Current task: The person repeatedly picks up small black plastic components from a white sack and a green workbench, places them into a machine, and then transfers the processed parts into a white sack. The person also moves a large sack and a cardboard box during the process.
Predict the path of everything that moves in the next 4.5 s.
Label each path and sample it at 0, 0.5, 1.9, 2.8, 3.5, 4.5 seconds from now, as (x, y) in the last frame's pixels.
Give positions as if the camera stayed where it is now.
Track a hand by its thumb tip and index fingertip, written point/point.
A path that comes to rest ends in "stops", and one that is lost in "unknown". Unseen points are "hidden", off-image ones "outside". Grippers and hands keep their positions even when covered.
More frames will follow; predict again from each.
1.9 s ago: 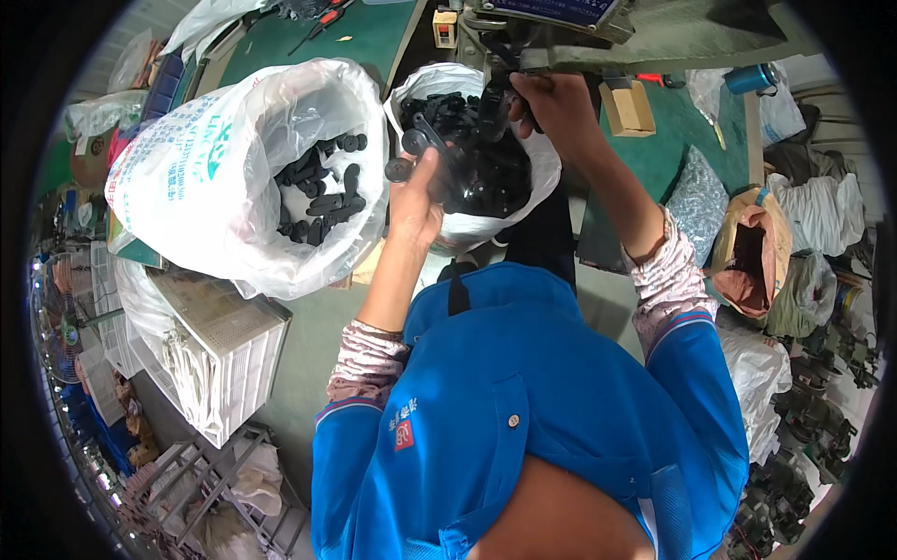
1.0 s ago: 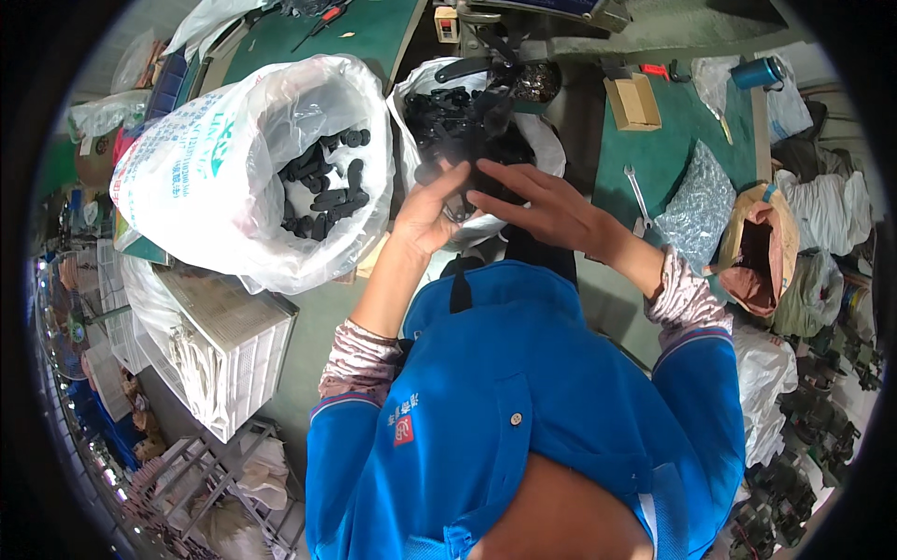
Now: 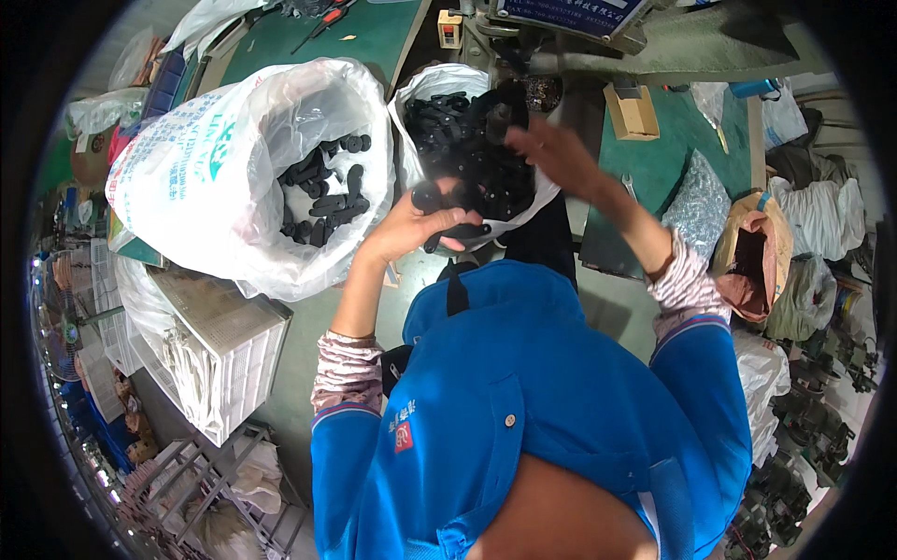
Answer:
handful of black plastic parts: (442, 210) (458, 219) (463, 79) (461, 244) (474, 189) hidden
black plastic strap piece: hidden (534, 187) (533, 88) hidden hidden hidden
left hand: (465, 214)/(479, 191) (468, 199)/(474, 198) (499, 88)/(497, 91) (461, 194)/(481, 209) (468, 185)/(469, 174) (339, 232)/(330, 208)
right hand: (513, 138)/(506, 133) (547, 188)/(524, 181) (522, 93)/(522, 93) (522, 156)/(513, 137) (498, 192)/(491, 187) (521, 208)/(518, 198)

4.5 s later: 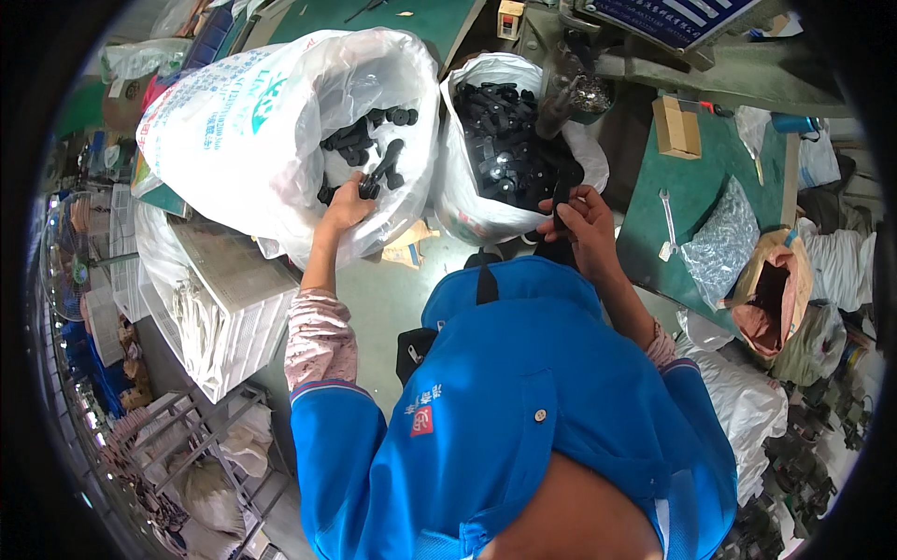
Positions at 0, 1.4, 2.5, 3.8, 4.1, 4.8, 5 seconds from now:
handful of black plastic parts: (376, 176) (472, 142) (495, 141) (507, 172) (518, 159) (534, 181) hidden
black plastic strap piece: (563, 196) (533, 175) (520, 225) (570, 77) (559, 84) hidden hidden
left hand: (372, 204)/(366, 179) (498, 129)/(494, 129) (520, 141)/(509, 136) (517, 163)/(526, 157) (523, 160)/(527, 151) (536, 179)/(541, 167) (542, 152)/(544, 143)
right hand: (563, 203)/(560, 193) (558, 160)/(546, 146) (521, 203)/(511, 203) (582, 83)/(572, 100) (571, 88)/(562, 85) (556, 171)/(549, 148) (566, 156)/(561, 130)

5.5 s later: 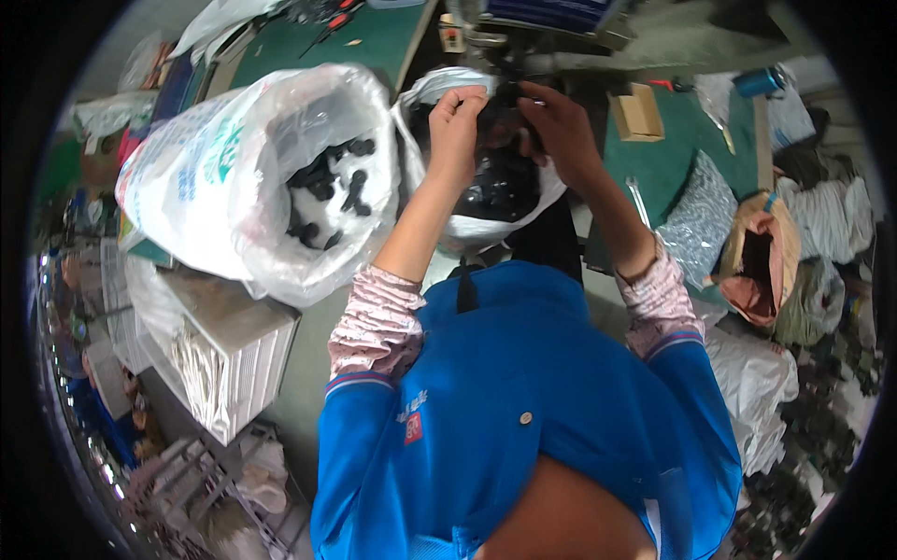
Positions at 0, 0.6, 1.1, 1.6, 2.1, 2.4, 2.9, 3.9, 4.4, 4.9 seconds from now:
white printed woven sack: (217, 182) (231, 189) (228, 178) (250, 178) (256, 159) (177, 155) (266, 59) (183, 111) (117, 155) (151, 200)
clear plastic liner bag: (315, 179) (300, 176) (306, 179) (354, 179) (361, 166) (297, 146) (259, 241) (208, 233) (206, 223) (235, 163)
pile of black plastic parts: (320, 188) (320, 188) (320, 188) (356, 219) hidden hidden hidden hidden hidden (181, 146)
left hand: (475, 95)/(479, 95) (183, 122)/(210, 97) (191, 165)/(209, 166) (217, 242)/(232, 240) (220, 188)/(232, 176) (117, 173)/(134, 140) (311, 156)/(309, 131) (128, 82)/(131, 81) unknown
right hand: (528, 104)/(522, 92) (530, 116)/(524, 106) (470, 223)/(465, 211) (417, 218)/(434, 204) (380, 193)/(394, 178) (315, 198)/(319, 188) (348, 114)/(361, 86) outside unknown

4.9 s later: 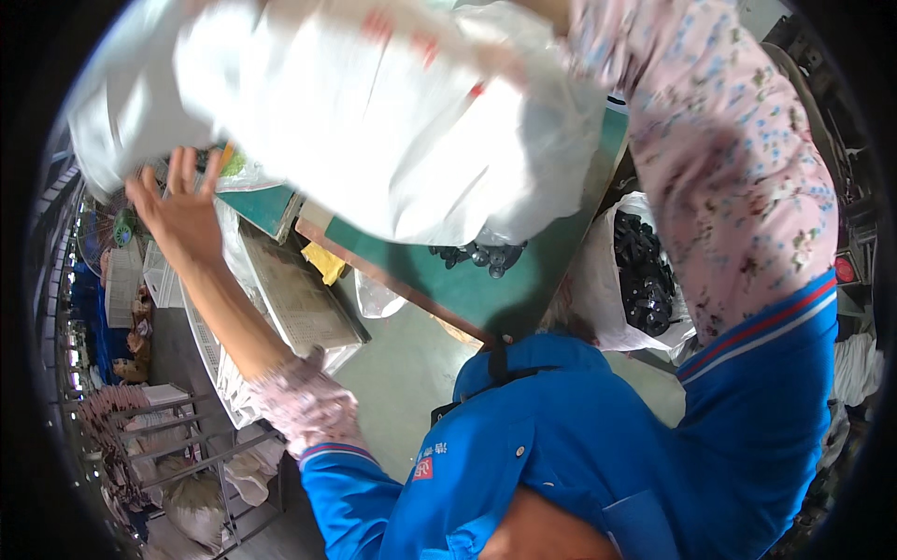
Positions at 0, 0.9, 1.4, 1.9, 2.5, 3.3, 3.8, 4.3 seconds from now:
white printed woven sack: (386, 164) (344, 257) (369, 292) (374, 292) (392, 287) (350, 366) (239, 167) outside
clear plastic liner bag: (479, 204) (508, 148) (522, 213) (496, 203) (542, 183) (554, 169) (552, 254) (570, 251)
left hand: (135, 198)/(147, 178) (252, 349)/(261, 351) (364, 255)/(328, 228) (323, 241)/(320, 251) (297, 343)/(276, 351) (292, 454)/(297, 444) (97, 186)/(111, 156) outside

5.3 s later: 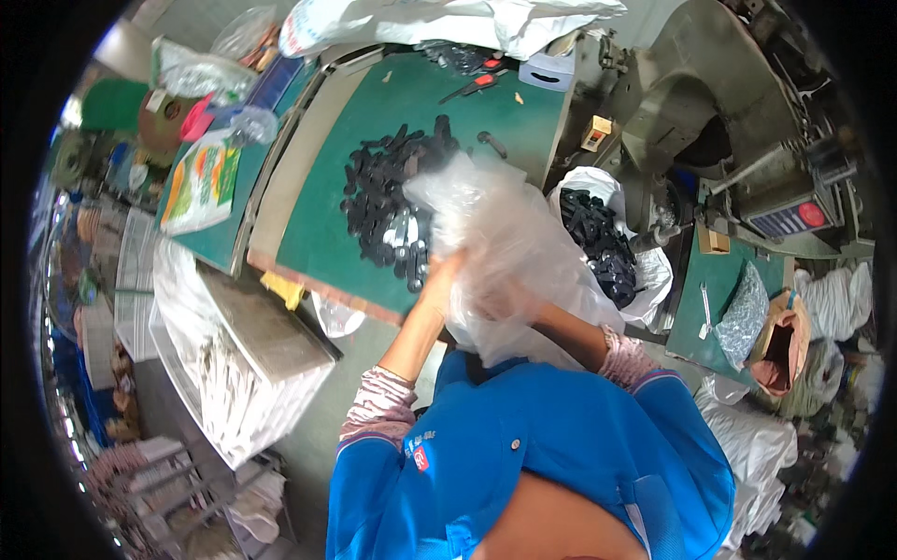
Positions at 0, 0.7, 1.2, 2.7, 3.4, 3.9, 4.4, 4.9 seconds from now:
clear plastic liner bag: (502, 259) (428, 394) (353, 433) hidden hidden hidden hidden hidden
white storage bag: (336, 316) (336, 316) (336, 316) (356, 265) (365, 254) (364, 246) (354, 258) (359, 253)
left hand: (459, 254)/(462, 241) (431, 399)/(421, 380) (336, 435)/(336, 418) (354, 315)/(353, 309) (347, 321)/(350, 304) (321, 316)/(327, 311) (325, 322)/(329, 316) (344, 324)/(345, 308)
right hand: (488, 296)/(480, 257) (434, 368)/(429, 353) (354, 439)/(351, 422) (371, 279)/(369, 263) (403, 241)/(397, 229) (392, 270)/(388, 260) (388, 282)/(387, 274) (386, 266)/(386, 257)

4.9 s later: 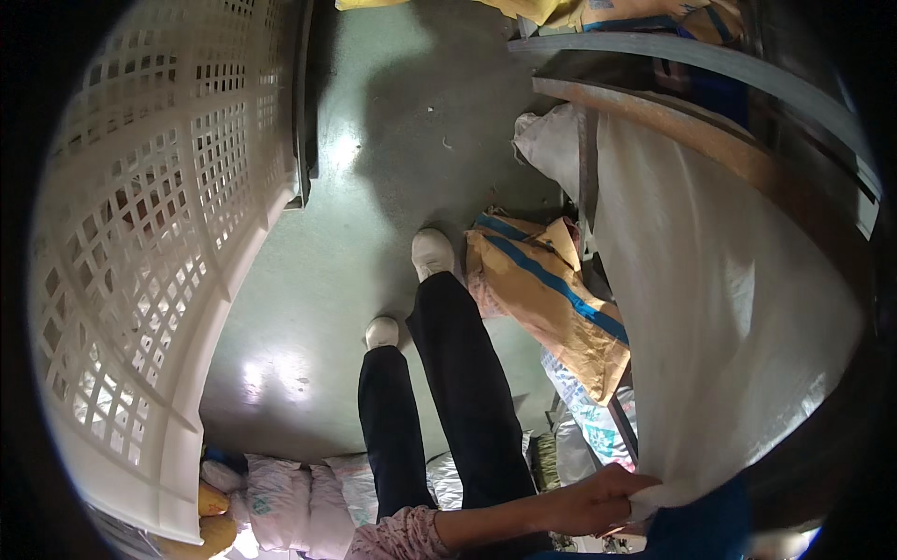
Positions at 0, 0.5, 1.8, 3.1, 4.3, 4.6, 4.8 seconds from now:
white storage bag: (715, 308) (711, 288) (675, 418) (681, 434) (653, 508) outside outside
left hand: (623, 506)/(661, 496) (622, 523)/(645, 525) (609, 392)/(598, 353) (607, 474)/(613, 456) (477, 334)/(466, 309) (540, 399)/(552, 354) (681, 504)/(718, 483)
right hand: (592, 193)/(602, 176) (573, 164)/(581, 154) (622, 429)/(632, 411) (515, 482)/(511, 475) (541, 400)/(525, 393) (595, 395)/(586, 378) (580, 455)/(583, 433)

